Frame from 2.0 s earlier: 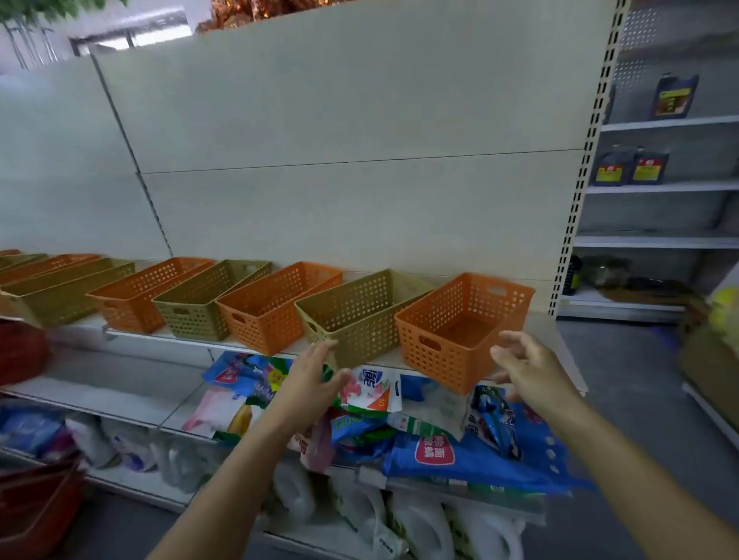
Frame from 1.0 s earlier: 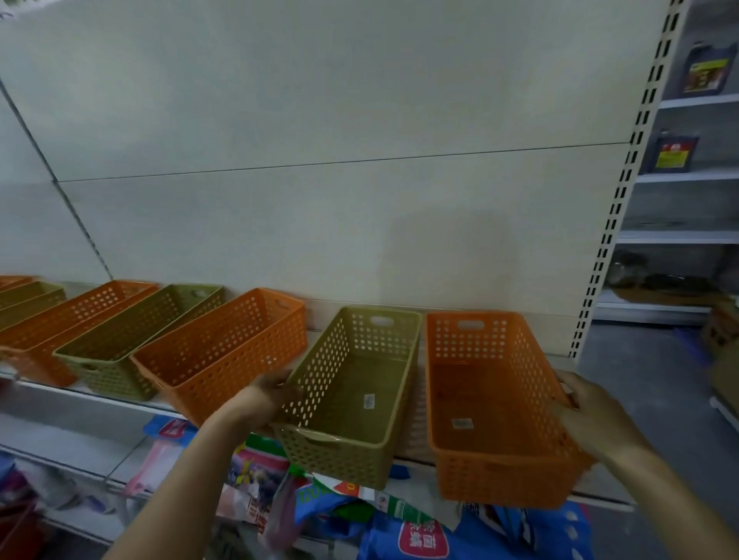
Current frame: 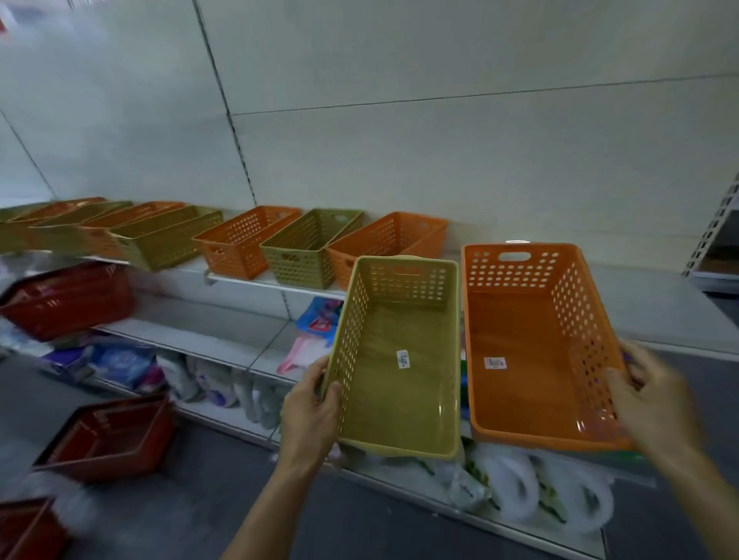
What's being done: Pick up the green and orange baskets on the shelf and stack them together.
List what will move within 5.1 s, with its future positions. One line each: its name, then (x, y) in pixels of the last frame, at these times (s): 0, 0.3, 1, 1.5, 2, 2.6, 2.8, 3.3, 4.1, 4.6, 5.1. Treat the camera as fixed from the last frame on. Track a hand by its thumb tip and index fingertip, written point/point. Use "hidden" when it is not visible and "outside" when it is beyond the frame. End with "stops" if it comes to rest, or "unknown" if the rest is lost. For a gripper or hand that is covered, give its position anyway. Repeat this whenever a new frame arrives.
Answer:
orange perforated plastic basket: (540, 344) (471, 328) (391, 199) (411, 228) (412, 239) stops
green perforated plastic basket: (398, 353) (312, 342) (250, 204) (278, 189) (312, 191) (305, 236) stops
orange perforated plastic basket: (246, 240) (246, 240) (246, 240) (246, 240) (246, 240) (246, 240) (246, 240) (246, 240) (270, 254) (241, 243) (248, 216)
green perforated plastic basket: (167, 237) (167, 237) (167, 237) (167, 237) (167, 237) (167, 237) (167, 237) (167, 237) (185, 247) (183, 246) (186, 220)
left hand: (334, 384)/(340, 358) (242, 372)/(245, 347) (194, 223)/(195, 205) (219, 200)/(222, 186) (254, 203)/(258, 187) (249, 235)/(256, 224) (218, 247)/(223, 235) (130, 235)/(141, 234) (131, 235)/(139, 228) (116, 245)/(124, 233) (111, 230)/(108, 212)
right hand: (613, 374)/(597, 339) (510, 341)/(513, 313) (382, 209)/(393, 195) (391, 231)/(401, 223) (280, 231)/(278, 225) (265, 240)/(271, 229) (227, 242)/(236, 232) (199, 238)/(223, 224) (243, 250)/(260, 251) (213, 249)/(221, 236) (214, 234)/(211, 211)

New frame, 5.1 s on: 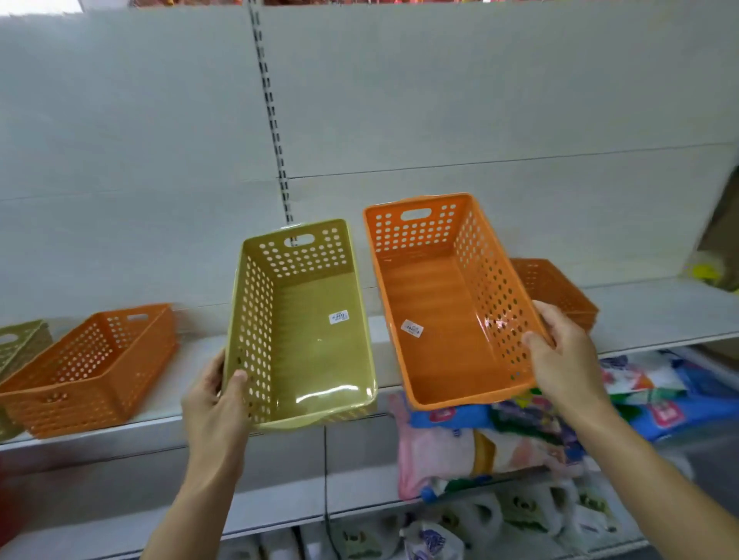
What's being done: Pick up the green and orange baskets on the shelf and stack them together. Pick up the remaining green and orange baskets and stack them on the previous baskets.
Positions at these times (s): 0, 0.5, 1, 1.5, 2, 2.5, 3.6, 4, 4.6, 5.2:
orange perforated plastic basket: (455, 300) (623, 271) (579, 224) (541, 261) (552, 280) (553, 284) hidden hidden hidden (526, 287)
green perforated plastic basket: (303, 326) (435, 271) (432, 236) (439, 284) (450, 281) (447, 301) hidden hidden hidden (461, 305)
orange perforated plastic basket: (92, 369) (92, 369) (92, 369) (92, 369) (92, 369) (92, 369) (92, 369) (92, 369) (115, 368) (97, 390)
green perforated plastic basket: (18, 352) (18, 352) (18, 352) (18, 352) (18, 352) (18, 352) (18, 352) (18, 352) outside outside
left hand: (250, 375)/(256, 344) (397, 320)/(395, 294) (405, 270)/(398, 245) (412, 310)/(404, 278) (508, 319)/(481, 323) (501, 340)/(483, 312) outside/(8, 488) outside outside outside
right hand: (541, 332)/(525, 301) (714, 309)/(697, 286) (629, 257)/(631, 238) (599, 278)/(593, 255) (547, 306)/(531, 293) (555, 336)/(539, 297) (122, 471)/(122, 437) (88, 364)/(114, 339) (104, 361)/(120, 355) (94, 436)/(99, 401)

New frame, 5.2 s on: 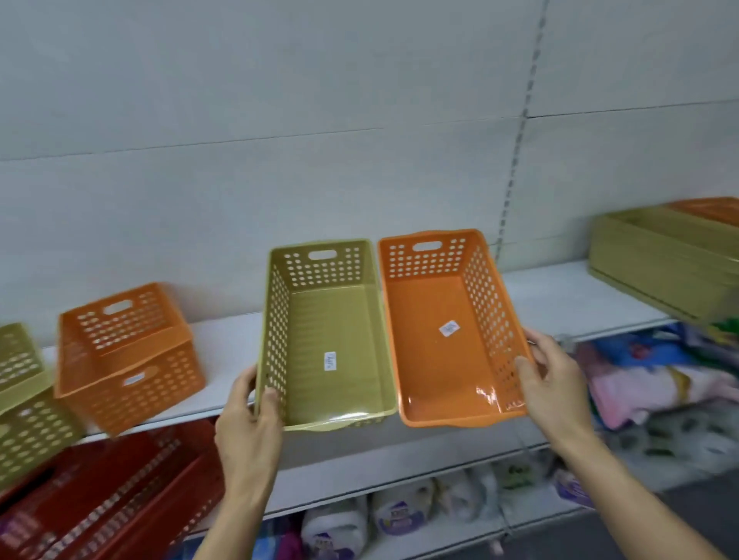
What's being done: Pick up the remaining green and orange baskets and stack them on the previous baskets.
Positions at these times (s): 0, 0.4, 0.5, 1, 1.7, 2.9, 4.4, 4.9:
orange perforated plastic basket: (453, 328) (615, 329) (709, 331) outside outside outside hidden hidden
green perforated plastic basket: (328, 335) (478, 315) (553, 312) outside outside outside hidden hidden
left hand: (278, 388)/(275, 363) (431, 363)/(431, 335) (496, 360)/(495, 331) outside outside/(730, 192) outside (297, 427)/(284, 412) (54, 398)/(18, 383)
right hand: (529, 364)/(521, 332) outside outside outside outside outside (366, 369)/(348, 364) (181, 349)/(160, 331)

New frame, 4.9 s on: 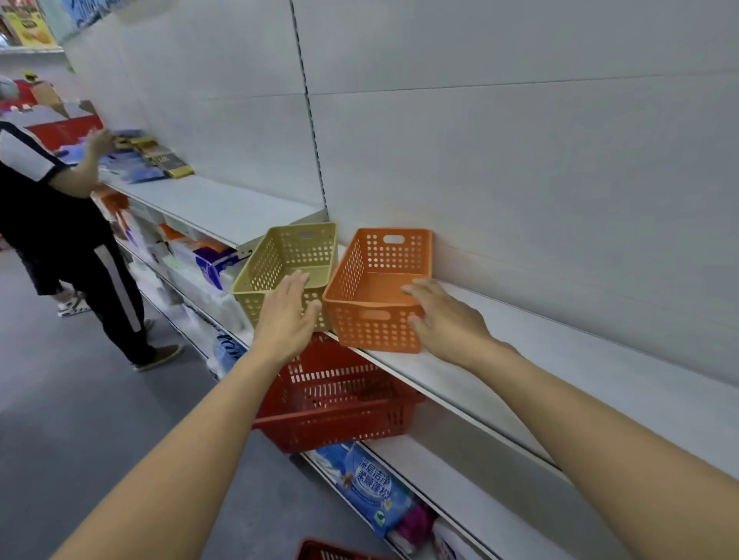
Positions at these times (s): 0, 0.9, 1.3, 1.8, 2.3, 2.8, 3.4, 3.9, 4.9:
orange perforated plastic basket: (379, 286) (379, 286) (480, 343) (548, 375) hidden hidden hidden hidden hidden
green perforated plastic basket: (286, 271) (286, 271) (334, 289) (345, 301) hidden hidden hidden hidden hidden
left hand: (317, 300)/(307, 276) (340, 272)/(344, 270) (324, 282)/(327, 269) (348, 306)/(359, 280) outside/(704, 546) unknown
right hand: (412, 313)/(405, 285) (518, 352)/(539, 335) (523, 337)/(518, 324) (636, 429)/(645, 385) unknown

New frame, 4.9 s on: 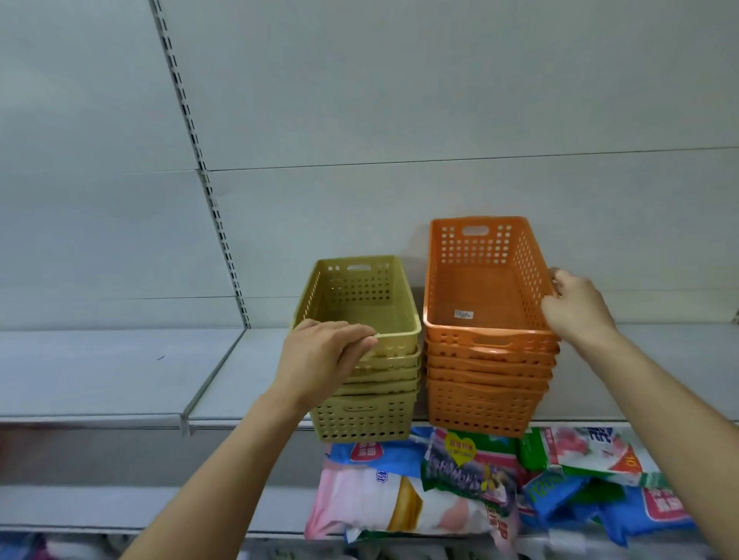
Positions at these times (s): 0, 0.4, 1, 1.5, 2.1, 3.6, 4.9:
green perforated plastic basket: (364, 418) (364, 418) (366, 419) (322, 419) (344, 343) (491, 330) hidden
orange perforated plastic basket: (487, 283) (486, 305) (487, 300) (487, 300) (487, 300) (487, 300) hidden
green perforated plastic basket: (358, 306) (363, 309) (358, 308) (316, 307) (321, 221) (511, 232) hidden
left hand: (373, 336)/(375, 338) (379, 355)/(376, 330) (311, 333)/(314, 314) (269, 323)/(269, 304) (265, 273)/(242, 230) (498, 260)/(442, 224) outside/(141, 557)
right hand: (544, 297)/(532, 281) (475, 331)/(474, 314) (406, 358)/(400, 344) (335, 343)/(356, 317) (381, 286)/(385, 242) (551, 255)/(569, 214) (204, 555)/(202, 522)

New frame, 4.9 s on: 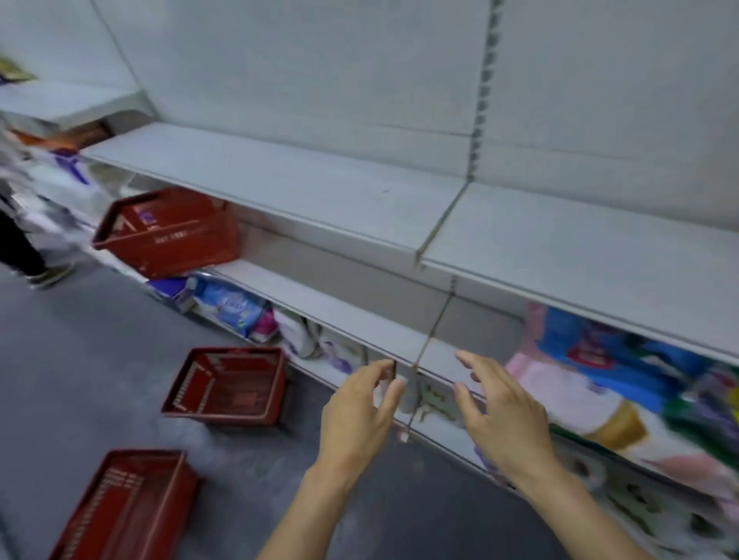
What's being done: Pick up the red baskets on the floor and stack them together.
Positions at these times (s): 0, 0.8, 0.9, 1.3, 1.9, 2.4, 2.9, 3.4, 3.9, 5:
red shopping basket with black handles: (167, 231) (167, 231) (167, 231) (167, 231) (171, 218) (150, 239) (129, 256) (103, 339) (56, 466) (90, 524)
left hand: (401, 381)/(396, 363) (166, 286)/(170, 281) (151, 270)/(153, 264) (120, 242)/(121, 245) (105, 242)/(104, 238) (87, 275)/(82, 271) (41, 297)/(36, 288) (1, 415)/outside outside (78, 540)/(67, 542)
right hand: (457, 389)/(453, 359) (208, 276)/(206, 273) (200, 265)/(197, 264) (191, 232)/(195, 227) (175, 224)/(206, 224) (185, 222)/(196, 211) (179, 242)/(183, 232) (162, 298)/(170, 291) (110, 399)/(114, 390) (124, 463)/(118, 453)

